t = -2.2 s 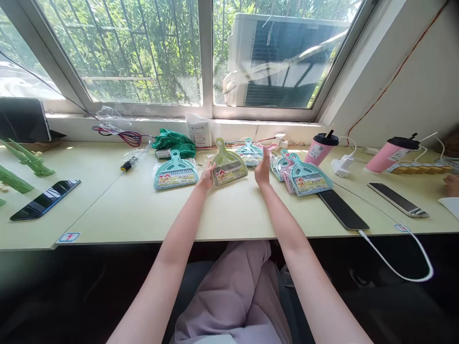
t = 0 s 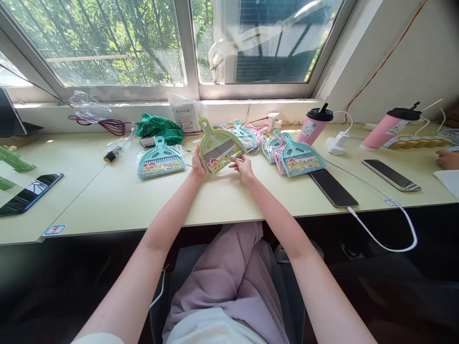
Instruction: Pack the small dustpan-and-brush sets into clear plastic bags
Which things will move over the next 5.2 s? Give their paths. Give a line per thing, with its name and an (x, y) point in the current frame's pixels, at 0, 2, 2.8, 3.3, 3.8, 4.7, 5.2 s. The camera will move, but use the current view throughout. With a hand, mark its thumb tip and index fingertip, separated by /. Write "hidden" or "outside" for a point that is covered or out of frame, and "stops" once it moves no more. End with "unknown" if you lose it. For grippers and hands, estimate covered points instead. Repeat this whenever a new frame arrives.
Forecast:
green dustpan: (219, 149) (221, 146) (234, 160) (233, 168) (237, 168) (238, 162) (234, 161)
small green brush with grey bristles: (219, 152) (223, 150) (262, 173) (289, 188) (288, 194) (238, 164) (234, 162)
colorful paper label: (223, 160) (250, 161) (254, 161) (257, 162) hidden hidden hidden
clear plastic bag: (220, 153) (175, 151) stops
left hand: (201, 142)/(210, 143) (205, 140)/(214, 144) (222, 148)/(226, 157) (222, 156)/(221, 152) (225, 160)/(222, 161) (233, 154)/(233, 147) (230, 152)/(232, 149)
right hand: (228, 157)/(234, 158) (259, 159)/(264, 151) unknown

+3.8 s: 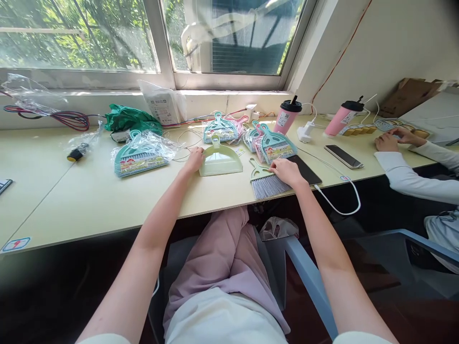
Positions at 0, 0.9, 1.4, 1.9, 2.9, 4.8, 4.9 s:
green dustpan: (220, 160) (221, 153) (218, 153) (214, 155) (203, 144) (206, 138) (211, 140)
small green brush with grey bristles: (268, 180) (221, 155) (218, 154) (214, 156) (205, 147) (207, 141) (211, 142)
left hand: (208, 152)/(205, 154) (216, 146)/(215, 139) (213, 144)/(214, 141) (209, 144)/(211, 144) (201, 142)/(195, 139) (201, 140)/(194, 130) (205, 142)/(202, 134)
right hand: (270, 168)/(272, 170) (235, 142)/(229, 138) (218, 137)/(219, 139) (216, 137)/(216, 141) (225, 159)/(226, 158) (230, 164)/(234, 160) (231, 164)/(235, 162)

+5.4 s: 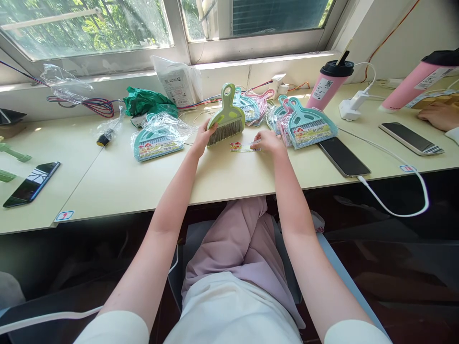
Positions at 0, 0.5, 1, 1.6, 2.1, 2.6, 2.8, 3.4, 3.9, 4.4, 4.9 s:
green dustpan: (227, 119) (234, 130) (231, 128) (232, 129) (234, 124) (236, 125) (235, 124) (234, 126) (231, 118) (228, 115) (231, 117)
small green brush with grey bristles: (227, 123) (234, 132) (232, 131) (233, 131) (235, 127) (236, 128) (235, 127) (235, 128) (232, 121) (229, 118) (232, 120)
colorful paper label: (242, 147) (234, 139) (234, 140) (235, 141) (236, 139) (236, 139) (235, 138) (235, 139) (234, 131) stops
left hand: (221, 124)/(220, 121) (229, 128)/(229, 129) (229, 129)/(229, 128) (227, 142)/(228, 129) (226, 142)/(227, 128) (228, 142)/(230, 122) (228, 142)/(228, 126) (226, 142)/(227, 125) (225, 137)/(223, 124) stops
right hand: (248, 148)/(254, 145) (236, 134)/(241, 125) (238, 137)/(241, 129) (238, 133)/(245, 122) (242, 132)/(248, 126) (245, 134)/(249, 132) (246, 135)/(250, 132) (245, 134)/(250, 131) (256, 112)/(252, 114) (237, 125)/(239, 124) (236, 128)/(240, 125)

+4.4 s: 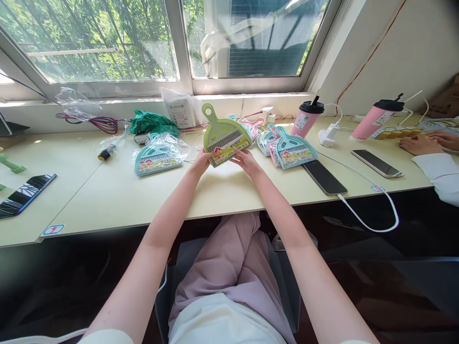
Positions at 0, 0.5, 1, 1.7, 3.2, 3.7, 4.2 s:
green dustpan: (225, 139) (228, 140) (240, 135) (238, 136) (227, 146) (245, 133) (220, 148)
small green brush with grey bristles: (226, 140) (229, 142) (240, 137) (238, 138) (228, 147) (245, 135) (222, 148)
colorful paper label: (229, 149) (231, 151) (241, 145) (240, 146) (232, 155) (245, 140) (226, 156)
clear plastic bag: (170, 147) (170, 147) (170, 147) (166, 132) (198, 121) (244, 130) (220, 146)
left hand: (222, 154)/(221, 144) (222, 155)/(223, 146) (193, 143)/(209, 152) (181, 141)/(186, 145) (206, 144)/(199, 130) (224, 161)/(224, 143) (208, 135)/(225, 138)
right hand: (233, 147)/(234, 146) (232, 149)/(236, 147) (242, 143)/(246, 140) (241, 145)/(245, 140) (234, 153)/(236, 149) (247, 142)/(250, 140) (226, 154)/(229, 151)

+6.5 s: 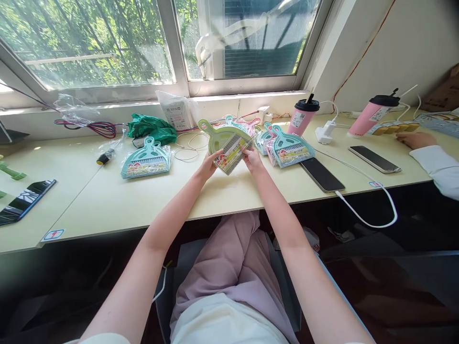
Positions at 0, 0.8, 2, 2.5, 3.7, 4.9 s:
green dustpan: (229, 146) (232, 143) (228, 142) (229, 142) (230, 143) (217, 151)
small green brush with grey bristles: (230, 148) (233, 145) (230, 143) (230, 143) (231, 144) (217, 152)
colorful paper label: (234, 155) (236, 152) (235, 150) (235, 149) (235, 151) (219, 155)
clear plastic bag: (230, 149) (233, 146) (230, 146) (231, 147) (231, 146) (216, 153)
left hand: (223, 149)/(223, 146) (231, 158)/(229, 151) (229, 159)/(225, 151) (230, 158)/(227, 150) (229, 160)/(225, 151) (205, 158)/(205, 154)
right hand: (237, 146)/(242, 140) (243, 144)/(246, 141) (237, 142)/(241, 139) (233, 147)/(240, 138) (239, 146)/(243, 142) (231, 150)/(237, 149)

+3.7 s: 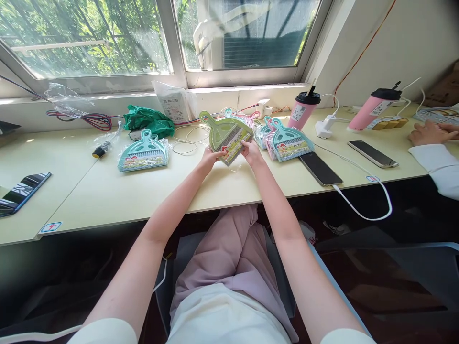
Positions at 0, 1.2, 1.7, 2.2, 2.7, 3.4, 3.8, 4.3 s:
green dustpan: (229, 137) (215, 144) (221, 145) (222, 142) (230, 131) (225, 131) (225, 135) (224, 135)
small green brush with grey bristles: (230, 138) (215, 146) (222, 147) (223, 144) (230, 133) (225, 133) (225, 137) (224, 138)
colorful paper label: (234, 144) (217, 149) (224, 151) (225, 150) (230, 139) (226, 141) (226, 144) (224, 145)
clear plastic bag: (230, 140) (215, 147) (221, 148) (223, 146) (230, 135) (225, 135) (225, 139) (225, 139)
left hand: (228, 153)/(224, 145) (204, 151)/(204, 147) (214, 157)/(213, 149) (215, 157)/(215, 143) (224, 160)/(215, 125) (213, 134)/(213, 140) (215, 135)/(214, 140) (221, 149)/(212, 142)
right hand: (238, 139)/(242, 136) (229, 143)/(236, 142) (233, 137)/(237, 140) (235, 142)/(238, 135) (244, 142)/(246, 140) (237, 139)/(240, 139) (237, 139)/(239, 138) (225, 149)/(240, 142)

